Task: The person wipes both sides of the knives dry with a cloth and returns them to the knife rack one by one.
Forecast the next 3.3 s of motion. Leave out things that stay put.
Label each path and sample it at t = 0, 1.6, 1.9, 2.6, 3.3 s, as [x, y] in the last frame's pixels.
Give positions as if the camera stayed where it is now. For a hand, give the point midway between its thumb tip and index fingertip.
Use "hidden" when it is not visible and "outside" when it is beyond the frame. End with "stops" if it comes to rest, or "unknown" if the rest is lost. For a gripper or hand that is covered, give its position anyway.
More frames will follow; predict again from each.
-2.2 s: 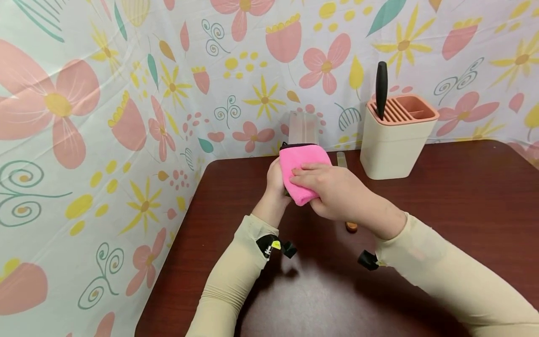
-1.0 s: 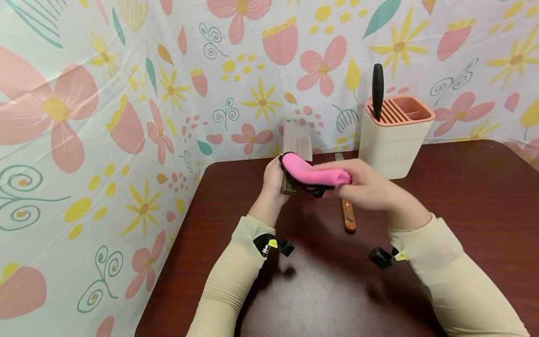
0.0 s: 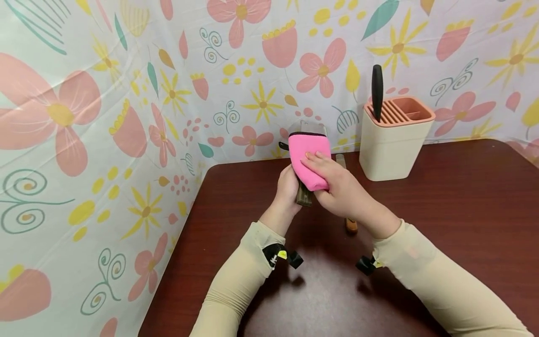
pink cloth with black trim: [308, 157] [287, 181] [285, 183] [290, 178] [345, 124]
cleaver with dark olive handle: [307, 161] hidden hidden hidden [295, 148]
right hand: [318, 172] [302, 198] [298, 201] [306, 192] [358, 133]

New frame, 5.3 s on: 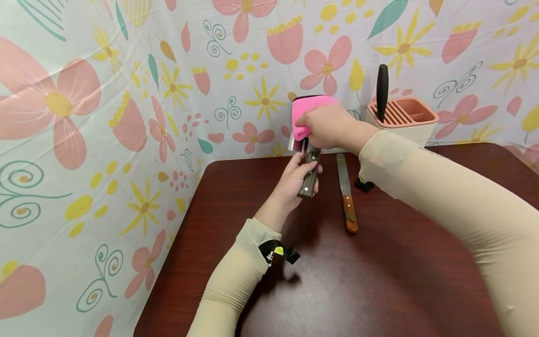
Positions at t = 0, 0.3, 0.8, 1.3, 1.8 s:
pink cloth with black trim: hidden [303, 122] [301, 137] [313, 147] [348, 82]

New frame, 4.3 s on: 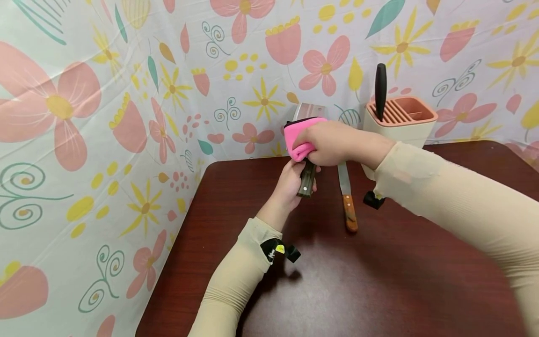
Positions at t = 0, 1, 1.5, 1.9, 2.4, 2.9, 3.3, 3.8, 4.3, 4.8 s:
pink cloth with black trim: [301, 137] [329, 119] [307, 143] [307, 156] [307, 173] [319, 181] [336, 137] [308, 145] [307, 158] [306, 172]
cleaver with dark olive handle: [308, 150] [299, 140] [295, 130] [288, 134] [289, 140] [289, 142] [296, 143] [289, 140] stops
left hand: [319, 158] [312, 152] [311, 147] [306, 146] [304, 150] [302, 151] [309, 153] [307, 149] [307, 150] [305, 154]
right hand: [314, 152] [339, 123] [313, 159] [312, 174] [314, 193] [336, 187] [346, 140] [311, 160] [309, 175] [311, 190]

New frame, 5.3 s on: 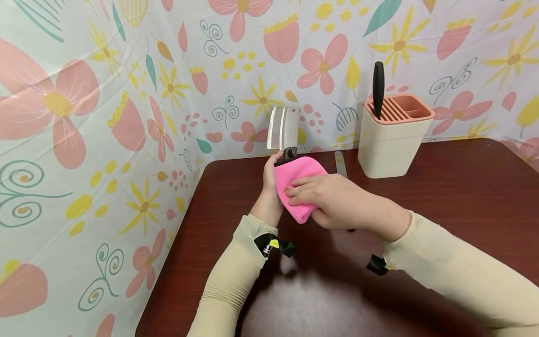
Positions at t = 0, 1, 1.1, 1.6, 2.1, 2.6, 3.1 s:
pink cloth with black trim: [299, 184] [426, 191] [436, 194] [451, 202] [453, 206] [452, 211] [452, 211]
cleaver with dark olive handle: [284, 142] [291, 142] [292, 142] [300, 147] [309, 145] [312, 142] [317, 139]
left hand: [297, 153] [310, 161] [312, 161] [319, 164] [322, 163] [304, 149] [306, 125]
right hand: [309, 202] [436, 198] [443, 200] [437, 215] [433, 221] [442, 171] [434, 116]

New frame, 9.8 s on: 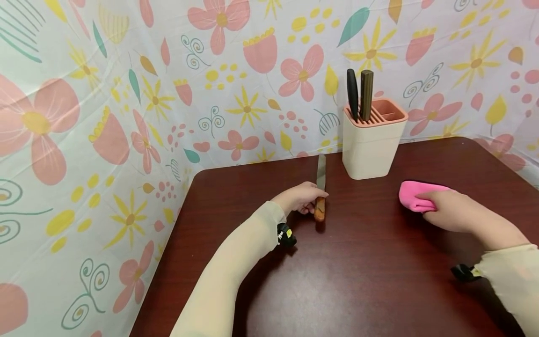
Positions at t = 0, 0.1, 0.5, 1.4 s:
pink cloth with black trim: [424, 196] [424, 194] [435, 182] [323, 85]
narrow knife with orange wooden handle: [321, 188] [317, 187] [307, 180] [307, 157]
left hand: [333, 197] [330, 195] [321, 186] [324, 162]
right hand: [429, 207] [431, 202] [452, 186] [341, 82]

